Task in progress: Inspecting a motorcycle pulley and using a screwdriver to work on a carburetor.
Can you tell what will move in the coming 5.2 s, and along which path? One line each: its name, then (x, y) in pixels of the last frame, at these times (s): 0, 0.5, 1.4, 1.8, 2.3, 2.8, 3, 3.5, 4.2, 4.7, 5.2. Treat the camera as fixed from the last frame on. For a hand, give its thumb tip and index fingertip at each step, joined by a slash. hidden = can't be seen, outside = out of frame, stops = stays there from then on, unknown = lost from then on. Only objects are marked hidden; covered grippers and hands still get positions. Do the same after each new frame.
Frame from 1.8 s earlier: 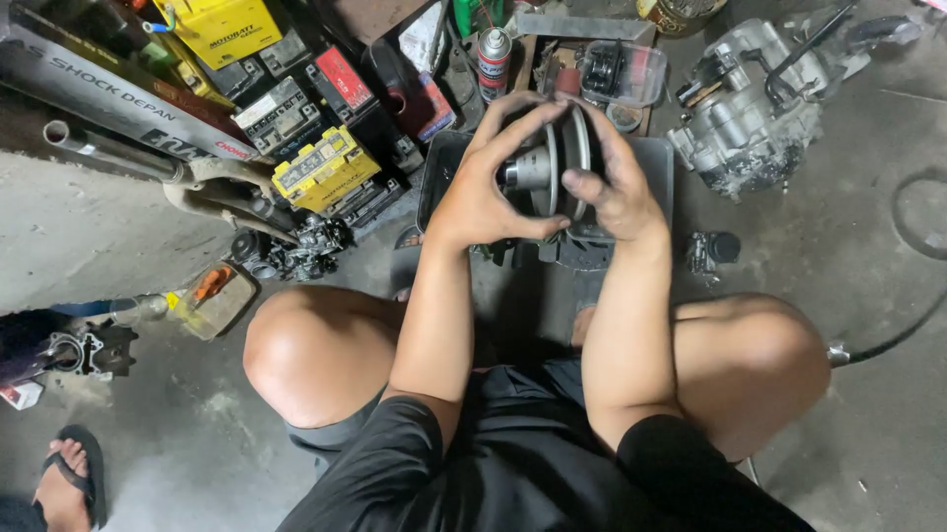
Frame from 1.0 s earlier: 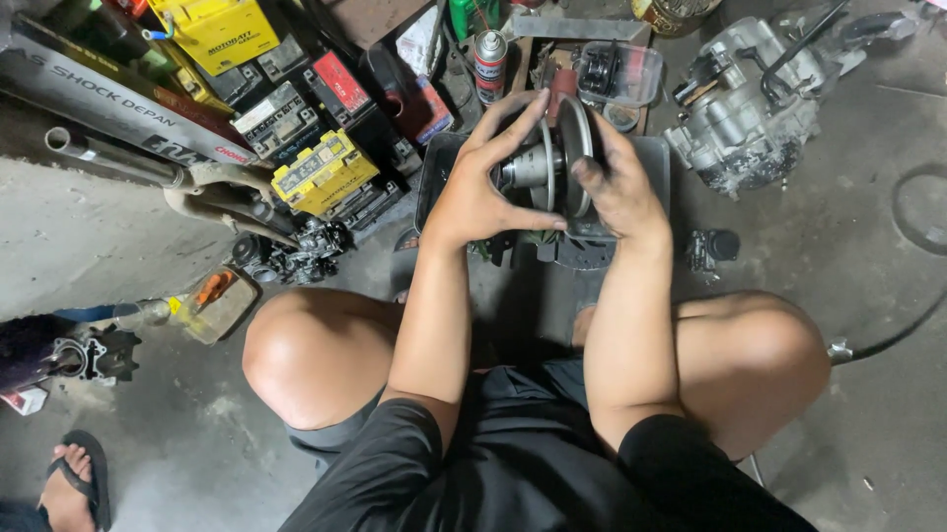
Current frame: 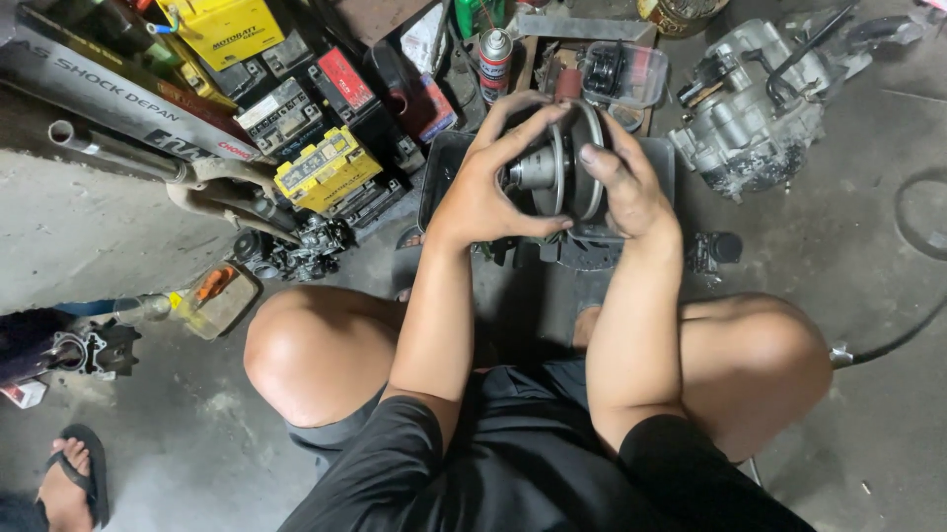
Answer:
left hand: (562, 227)/(565, 112) (570, 227)/(553, 95) (568, 225)/(560, 102) (577, 218)/(559, 94) (575, 221)/(571, 105) (577, 210)/(561, 95) (567, 215)/(563, 101) (569, 216)/(560, 97) (573, 199)/(542, 79) (580, 185)/(551, 81) (555, 186)/(528, 85)
right hand: (592, 155)/(570, 110) (571, 170)/(574, 107) (588, 152)/(583, 115) (577, 162)/(580, 106) (603, 148)/(586, 101) (580, 154)/(577, 107) (592, 151)/(575, 106) (583, 154)/(581, 105) (597, 137)/(576, 112) (648, 114)/(583, 88) (579, 124)/(570, 122)

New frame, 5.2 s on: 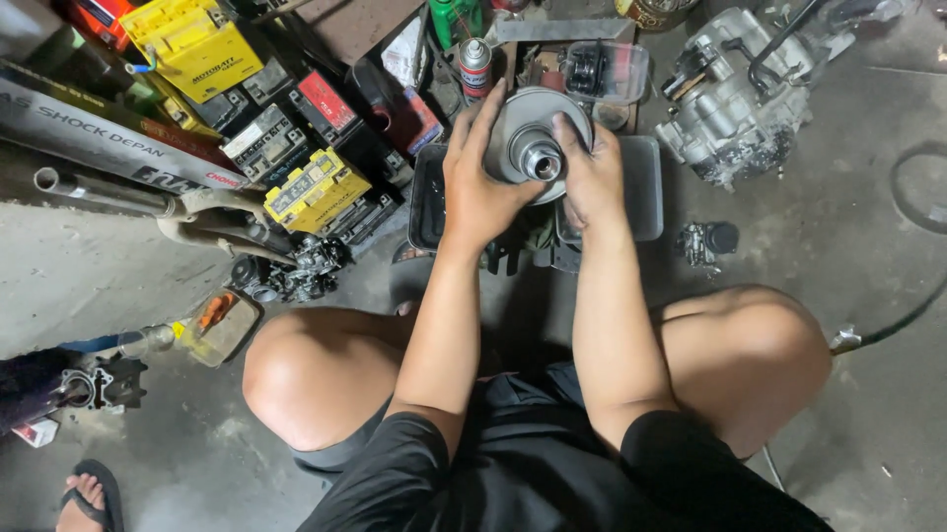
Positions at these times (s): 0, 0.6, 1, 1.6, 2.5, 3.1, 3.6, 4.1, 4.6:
metal motorcycle pulley: (539, 145) (535, 144) (537, 122) (584, 96) outside outside outside (623, 15) (598, 47)
left hand: (540, 188)/(502, 88) (538, 182)/(503, 86) (538, 153)/(503, 73) (593, 153)/(566, 48) outside outside outside (626, 33)/(600, 31) (600, 57)/(578, 60)
right hand: (560, 123)/(551, 122) (577, 124)/(567, 92) (539, 152)/(551, 111) (609, 112)/(611, 78) outside outside (667, 16)/outside (643, 43)/(637, 18) (624, 67)/(610, 46)

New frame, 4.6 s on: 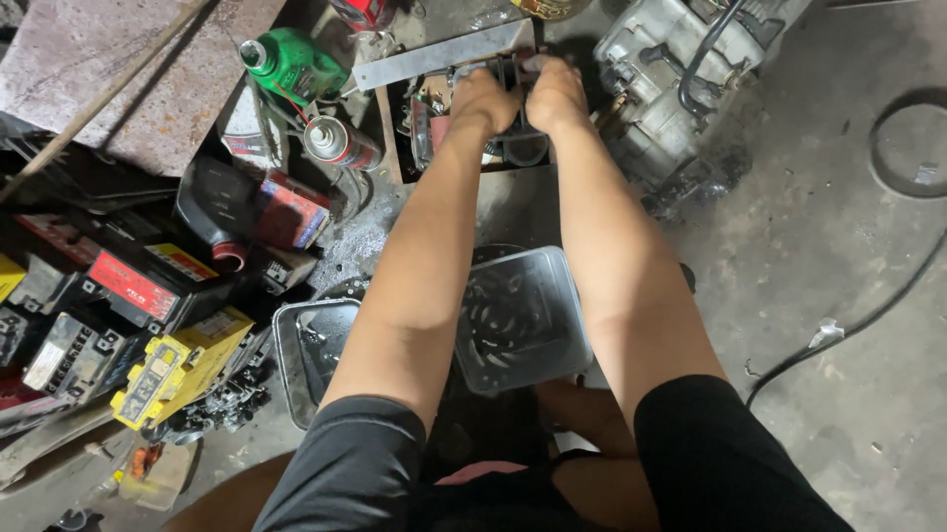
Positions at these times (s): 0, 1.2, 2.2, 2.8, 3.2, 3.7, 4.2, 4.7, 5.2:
metal motorcycle pulley: (507, 81) (383, 482) stops
metal carburetor with black cap: outside outside (425, 178) (361, 231) (378, 263) (355, 309) (358, 359) (313, 531) outside
left hand: (513, 93)/(488, 96) (486, 90)/(481, 80) (371, 95)/(392, 117) (359, 154)/(369, 153) (358, 207)/(389, 200) (351, 248)/(351, 235) (413, 325)/(361, 313) (326, 281)/(343, 243) (243, 298)/(281, 255)
right hand: (550, 97)/(528, 68) (493, 82)/(484, 81) (431, 97)/(427, 107) (402, 143)/(411, 140) (411, 191)/(422, 197) (406, 242)/(412, 230) (414, 261)/(431, 235) (448, 244)/(453, 214) (450, 240)/(442, 220)

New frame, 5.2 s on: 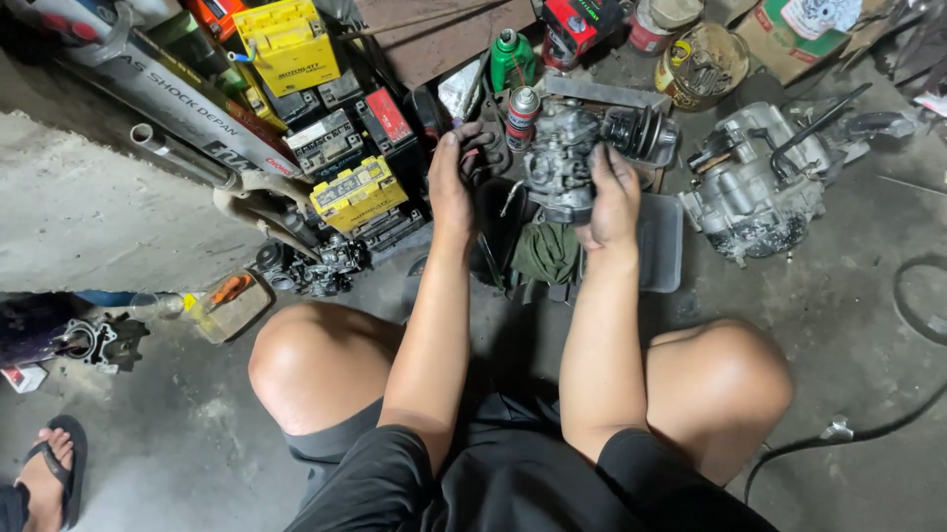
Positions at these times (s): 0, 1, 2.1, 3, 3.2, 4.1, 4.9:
metal carburetor with black cap: (562, 160) (530, 149) (565, 164) (546, 172) (550, 166) (557, 156) (557, 161)
left hand: (448, 135)/(474, 126) (487, 149)/(527, 135) (552, 155)/(549, 146) (513, 143)/(533, 142) (493, 137)/(516, 121) (522, 168)/(495, 120) (543, 185)/(507, 121)
right hand: (598, 151)/(593, 142) (593, 134)/(579, 124) (581, 147)/(603, 132) (517, 213)/(567, 137) (528, 204)/(589, 120) (557, 197)/(594, 138) (558, 202)/(597, 140)

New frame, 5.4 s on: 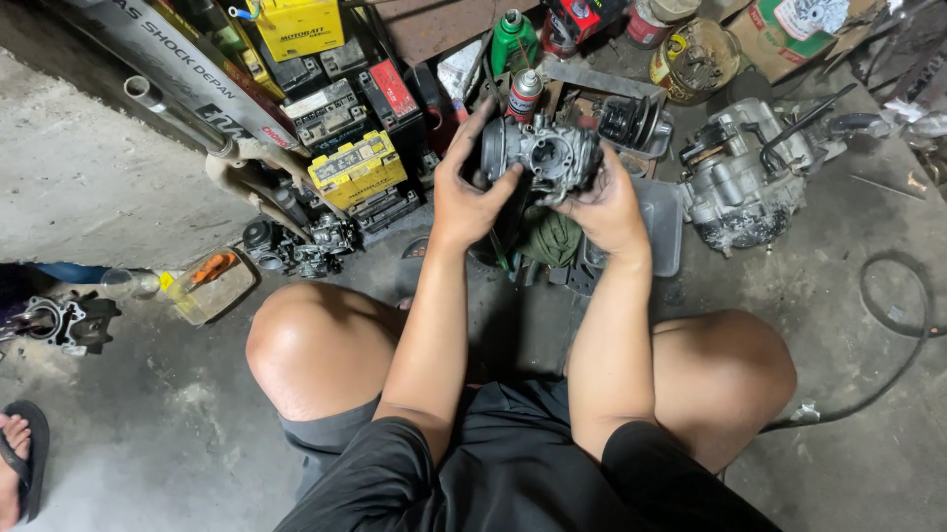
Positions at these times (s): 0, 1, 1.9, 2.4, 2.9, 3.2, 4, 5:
left hand: (516, 172)/(490, 106) (515, 162)/(506, 106) (562, 206)/(498, 99) (554, 212)/(514, 104) (555, 217)/(519, 106) (548, 222)/(516, 108) (546, 234)/(519, 113) (546, 233)/(514, 115)
right hand: (556, 206)/(581, 138) (563, 203)/(572, 144) (553, 179)/(575, 130) (585, 167)/(572, 148) (561, 181)/(553, 93) (561, 173)/(548, 100) (568, 187)/(554, 113) (563, 180)/(545, 110)

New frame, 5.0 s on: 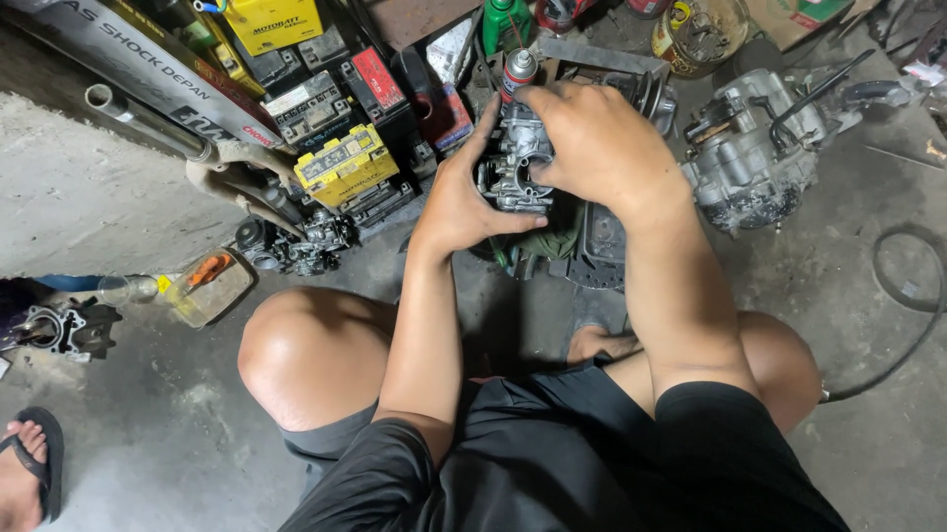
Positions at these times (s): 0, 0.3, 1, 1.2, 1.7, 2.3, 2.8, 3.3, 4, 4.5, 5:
metal carburetor with black cap: (519, 160) (522, 158) (520, 160) (520, 160) (522, 163) (523, 161) (521, 161) (526, 164) (533, 179) stops
left hand: (536, 228)/(495, 101) (538, 228)/(498, 101) (537, 229)/(499, 105) (537, 228)/(500, 106) (538, 231)/(501, 107) (537, 230)/(500, 104) (536, 230)/(502, 108) (539, 235)/(504, 109) (538, 254)/(520, 120) (537, 247)/(515, 120) (539, 244)/(517, 118)
right hand: (552, 170)/(529, 94) (553, 173)/(532, 92) (550, 177)/(536, 102) (552, 177)/(536, 101) (560, 177)/(529, 94) (554, 173)/(524, 95) (553, 173)/(531, 100) (558, 182)/(533, 105) stops

